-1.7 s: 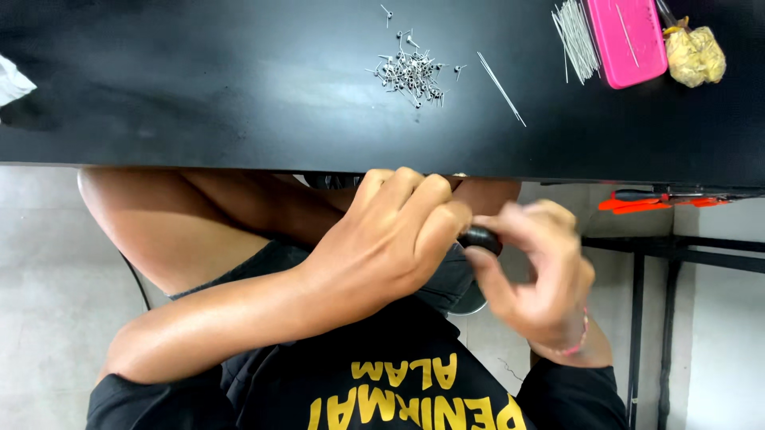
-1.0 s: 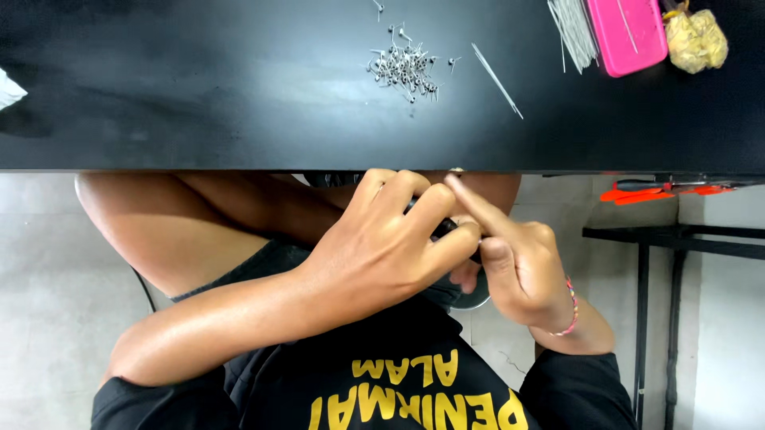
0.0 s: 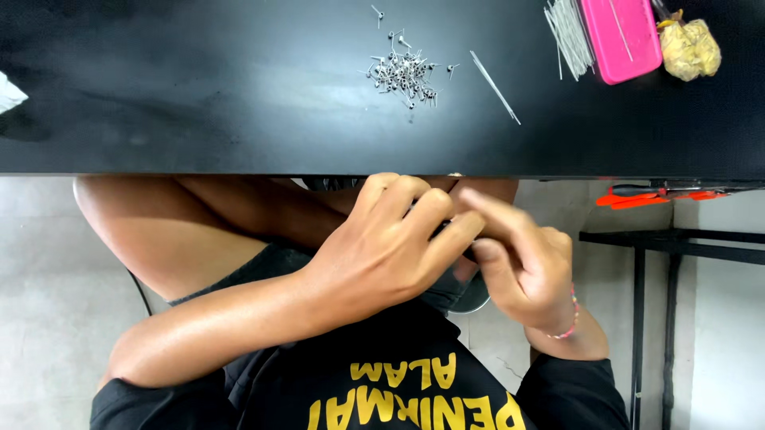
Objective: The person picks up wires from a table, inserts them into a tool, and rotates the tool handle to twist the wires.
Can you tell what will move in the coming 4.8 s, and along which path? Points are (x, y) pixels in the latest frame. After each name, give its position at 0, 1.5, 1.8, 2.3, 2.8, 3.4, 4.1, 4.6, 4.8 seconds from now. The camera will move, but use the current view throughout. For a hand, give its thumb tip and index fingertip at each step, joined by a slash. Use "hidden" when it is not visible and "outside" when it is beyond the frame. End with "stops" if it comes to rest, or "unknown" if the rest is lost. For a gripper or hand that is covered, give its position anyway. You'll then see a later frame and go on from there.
black coiling tool with metal rod: (440, 227) (370, 74) (386, 111) (428, 212) (446, 264) (444, 226) (435, 213) stops
black twisting handle cap: (472, 251) hidden hidden hidden hidden hidden (490, 218) (480, 213) (471, 223)
thin silver wire: hidden (492, 72) (446, 154) (478, 212) (484, 265) (480, 220) (476, 175) (461, 156) (446, 268)
left hand: (454, 214)/(449, 222) (399, 99)/(350, 58) (437, 133)/(438, 80) (417, 204)/(408, 191) (431, 240)/(421, 235) (443, 247)/(475, 238) (448, 230)/(465, 211) (441, 220)/(461, 208) (439, 215)/(441, 219)
right hand: (472, 242)/(462, 206) (509, 101)/(513, 111) (451, 159)/(461, 174) (519, 225)/(514, 218) (513, 265)/(512, 261) (512, 224)/(511, 235) (508, 218)/(501, 215) (462, 227)/(489, 194) (483, 186)/(511, 231)

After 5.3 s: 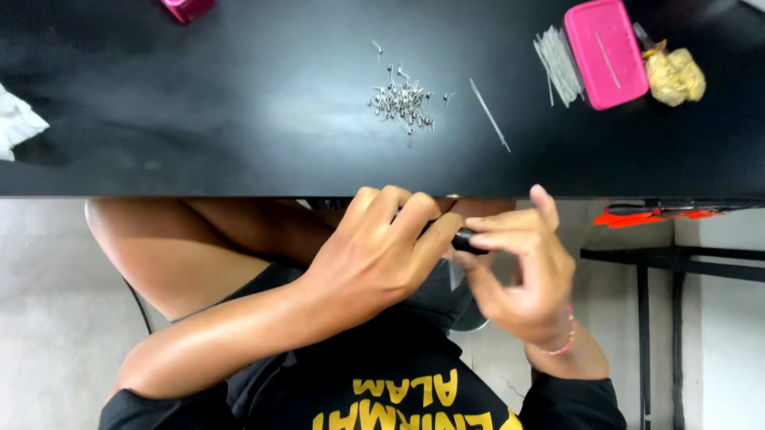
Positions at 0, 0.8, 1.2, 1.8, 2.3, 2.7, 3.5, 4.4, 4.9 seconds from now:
black coiling tool with metal rod: (427, 226) (434, 241) (433, 241) (434, 249) (433, 244) (430, 242) (425, 237) (432, 238) (401, 233)
black twisting handle cap: (469, 241) (471, 265) (473, 262) (472, 270) (477, 268) (464, 253) (472, 261) (476, 263) (484, 263)
left hand: (443, 215)/(442, 215) (442, 220)/(441, 238) (466, 245)/(438, 247) (444, 229)/(452, 236) (448, 237)/(437, 259) (438, 229)/(428, 240) (441, 245)/(441, 256) (432, 221)/(432, 244) (462, 299)/(456, 271)
right hand: (457, 247)/(476, 240) (486, 231)/(458, 219) (487, 263)/(449, 212) (492, 242)/(474, 205) (489, 268)/(458, 214) (470, 256)/(499, 209) (496, 273)/(457, 211) (464, 265)/(455, 220) (507, 224)/(439, 206)

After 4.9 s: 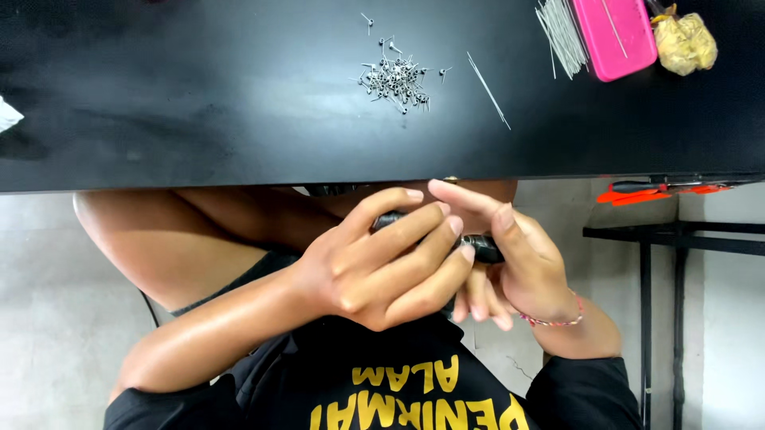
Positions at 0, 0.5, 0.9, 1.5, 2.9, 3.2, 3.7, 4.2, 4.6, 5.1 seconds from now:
black coiling tool with metal rod: (392, 221) (409, 226) (411, 177) (374, 105) (447, 242) (449, 259) (450, 263) (443, 214) (444, 233) (437, 222)
black twisting handle cap: (483, 248) (481, 236) (489, 208) hidden hidden hidden hidden (509, 210) (503, 236) (491, 225)
thin silver wire: hidden (436, 228) (424, 178) (485, 71) (483, 242) (483, 263) (478, 272) (487, 167) (490, 189) (479, 169)
left hand: (458, 289)/(451, 259) (419, 236)/(421, 210) (426, 200)/(419, 177) (394, 127)/(364, 103) (427, 229)/(430, 222) (431, 243)/(426, 238) (451, 275)/(475, 250) (451, 225)/(472, 194) (461, 246)/(478, 223) (460, 242)/(480, 213)
right hand: (506, 207)/(434, 189) (463, 237)/(446, 212) (468, 189)/(455, 173) (507, 93)/(514, 106) (525, 251)/(512, 244) (518, 272)/(504, 262) (503, 279)/(502, 271) (511, 210)/(502, 185) (518, 230)/(507, 231) (475, 240)/(501, 207)

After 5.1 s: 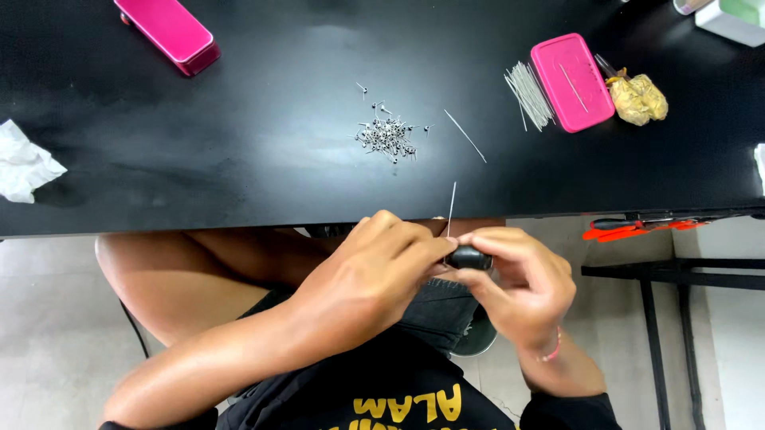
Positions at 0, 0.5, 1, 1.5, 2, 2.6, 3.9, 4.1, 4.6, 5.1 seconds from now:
black coiling tool with metal rod: (420, 254) (414, 246) (410, 239) (415, 254) (410, 246) (414, 256) stops
black twisting handle cap: (469, 257) (464, 263) (455, 259) (455, 275) (453, 265) (453, 279) (456, 272) (445, 273) (446, 262) (454, 271)
thin silver wire: (452, 209) (445, 293) (456, 230) hidden hidden hidden hidden hidden hidden hidden
left hand: (440, 271)/(454, 245) (429, 234)/(432, 246) (419, 239)/(430, 242) (433, 242)/(426, 248) (431, 251)/(428, 249) (419, 236)/(423, 253) (414, 241)/(417, 254) (411, 236)/(433, 234) (401, 244)/(421, 240) (413, 237)/(415, 255)
right hand: (455, 270)/(476, 241) (476, 246)/(440, 258) (438, 272)/(458, 248) (468, 243)/(446, 225) (472, 285)/(432, 227) (469, 249)/(448, 232) (442, 279)/(440, 236) (454, 267)/(433, 219) (437, 272)/(445, 263) (446, 267)/(440, 238)

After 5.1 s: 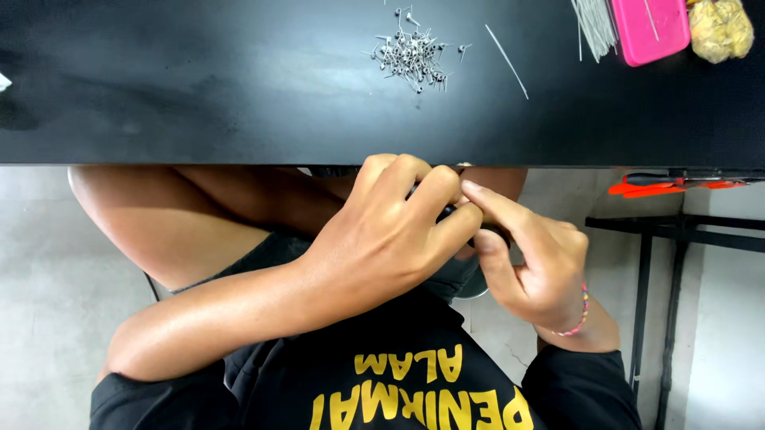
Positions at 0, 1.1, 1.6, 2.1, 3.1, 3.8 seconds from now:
black coiling tool with metal rod: (446, 213) hidden (400, 66) (429, 149) (475, 267) (472, 223)
black twisting handle cap: (491, 235) hidden hidden hidden hidden (542, 225)
thin silver wire: hidden hidden (508, 50) (491, 172) (507, 272) (524, 180)
left hand: (448, 193)/(449, 216) (415, 135)/(406, 105) (415, 100)/(397, 73) (448, 161)/(461, 133) (481, 278)/(496, 256) (492, 248)/(503, 218)
right hand: (482, 231)/(477, 194) (518, 91)/(528, 65) (523, 74)/(538, 89) (514, 200)/(516, 209) (529, 280)/(527, 272) (538, 227)/(568, 206)

